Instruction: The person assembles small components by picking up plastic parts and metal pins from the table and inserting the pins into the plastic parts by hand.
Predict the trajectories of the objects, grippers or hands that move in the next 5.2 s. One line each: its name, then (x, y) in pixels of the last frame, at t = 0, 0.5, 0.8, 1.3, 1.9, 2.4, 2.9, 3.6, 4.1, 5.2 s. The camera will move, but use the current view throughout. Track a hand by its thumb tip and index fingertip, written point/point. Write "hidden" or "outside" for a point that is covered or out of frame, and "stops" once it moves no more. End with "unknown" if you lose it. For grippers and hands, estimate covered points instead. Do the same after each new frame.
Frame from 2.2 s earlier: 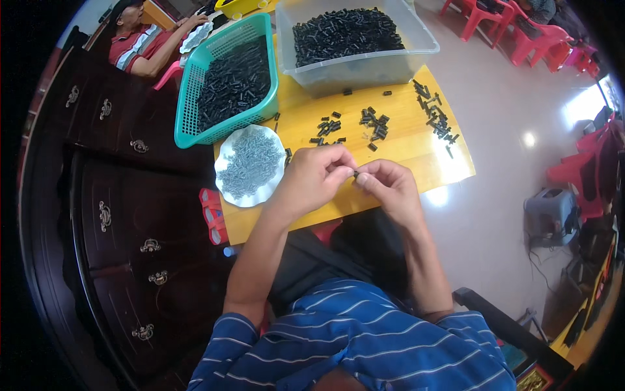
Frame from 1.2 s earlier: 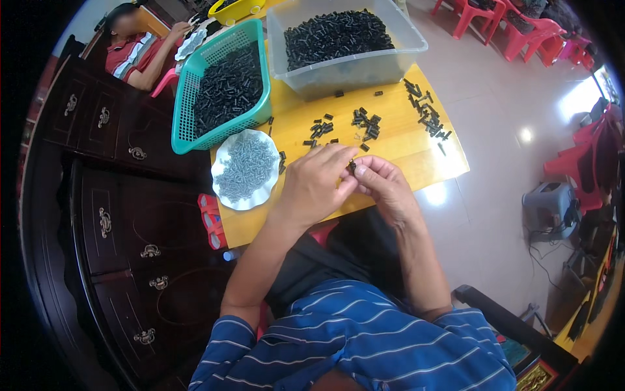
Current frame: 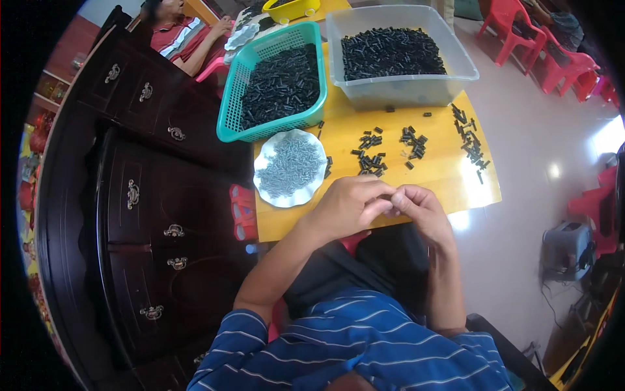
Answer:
small black plastic part: (409, 165) (409, 165) (409, 165) (409, 165) (409, 165) (409, 165) (409, 165) (409, 165) (409, 165) (401, 182)
left hand: (389, 205)/(392, 191) (317, 132)/(320, 112) (366, 180)/(367, 167) (379, 182)/(380, 173) (375, 179)/(374, 176) (380, 177)/(384, 170) (368, 179)/(370, 176) (380, 175)/(378, 170) (379, 193)/(376, 190) (371, 199)/(369, 197)

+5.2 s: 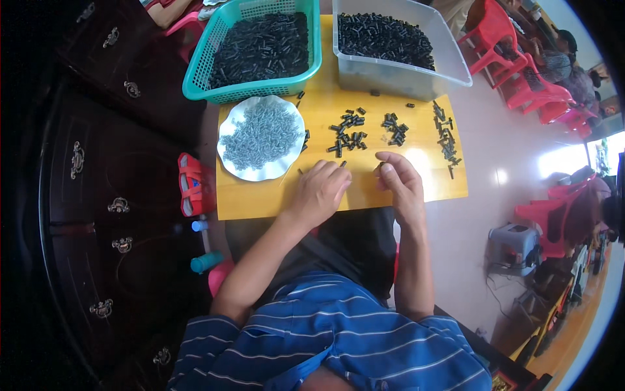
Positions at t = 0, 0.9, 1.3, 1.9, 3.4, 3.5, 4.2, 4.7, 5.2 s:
small black plastic part: (380, 166) (371, 177) (369, 176) (364, 177) (361, 180) (358, 180) (358, 183) (364, 177) (362, 179)
left hand: (346, 180)/(344, 178) (359, 178)/(358, 173) (358, 177)/(358, 171) unknown
right hand: (384, 163)/(380, 159) (378, 175)/(373, 167) (373, 176)/(369, 167) (366, 178)/(363, 167) (362, 181)/(359, 171) (360, 180)/(358, 171) (362, 182)/(358, 175) (369, 176)/(362, 169) (366, 179)/(362, 170)

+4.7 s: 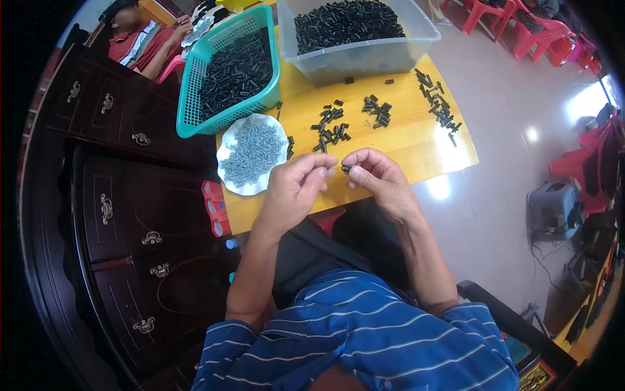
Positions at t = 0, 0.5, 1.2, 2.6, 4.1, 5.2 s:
left hand: (325, 169)/(330, 161) (334, 169)/(335, 163) (339, 167)/(343, 157) (349, 174)/(350, 155) (246, 106)/(237, 81) (330, 163)/(326, 161)
right hand: (351, 167)/(345, 161) (349, 171)/(344, 163) (345, 173)/(340, 164) (358, 161)/(343, 171) (345, 176)/(347, 192) (349, 171)/(349, 187)

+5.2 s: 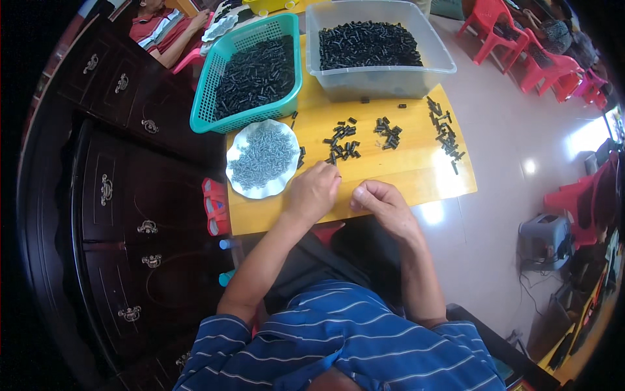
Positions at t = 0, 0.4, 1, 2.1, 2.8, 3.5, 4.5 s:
small black plastic part: hidden hidden hidden (396, 167) (414, 162) (397, 164) (393, 171)
small black plastic piece: hidden hidden (335, 174) (359, 172) hidden hidden (366, 160)
left hand: (337, 177)/(334, 174) (329, 175)/(335, 162) (334, 177)/(336, 163) (362, 175)/(362, 165) (376, 148)/(375, 142) (365, 151)/(364, 150) (366, 169)/(367, 157)
right hand: (357, 187)/(354, 202) (356, 188)/(355, 203) (360, 184)/(358, 200) (402, 159)/(397, 158) (422, 159)/(418, 159) (406, 160)/(401, 159) (403, 166)/(394, 165)

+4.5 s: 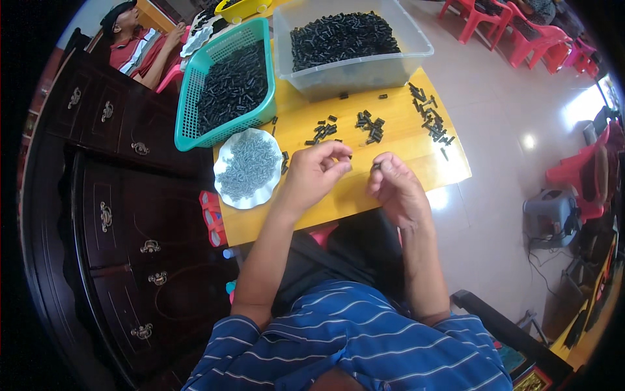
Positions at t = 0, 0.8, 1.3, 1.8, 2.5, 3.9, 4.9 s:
small black plastic part: (377, 166) (390, 157) (397, 152) (368, 167) (354, 174) (353, 175) (351, 178)
small black plastic piece: (350, 157) (349, 157) (344, 156) (337, 155) (348, 170) hidden hidden
left hand: (350, 167)/(350, 155) (349, 145)/(350, 141) (349, 157)/(350, 153) (330, 155)/(333, 148) (340, 168)/(344, 159) (353, 179)/(358, 158) (350, 182)/(358, 163)

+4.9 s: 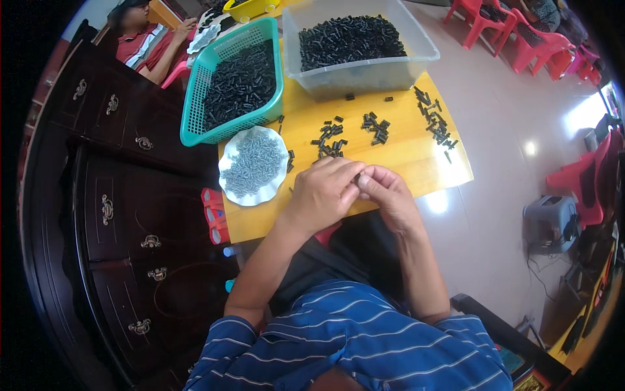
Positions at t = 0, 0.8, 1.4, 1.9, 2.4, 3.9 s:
left hand: (355, 182)/(363, 163) (280, 109)/(282, 98) (340, 104)/(337, 102) (315, 148)/(314, 150) (318, 192)/(316, 190) (321, 190)/(321, 183)
right hand: (363, 174)/(356, 179) (348, 188)/(348, 193) (346, 191)/(346, 195) (351, 187)/(353, 190) (339, 171)/(341, 165) (340, 175)/(336, 172)

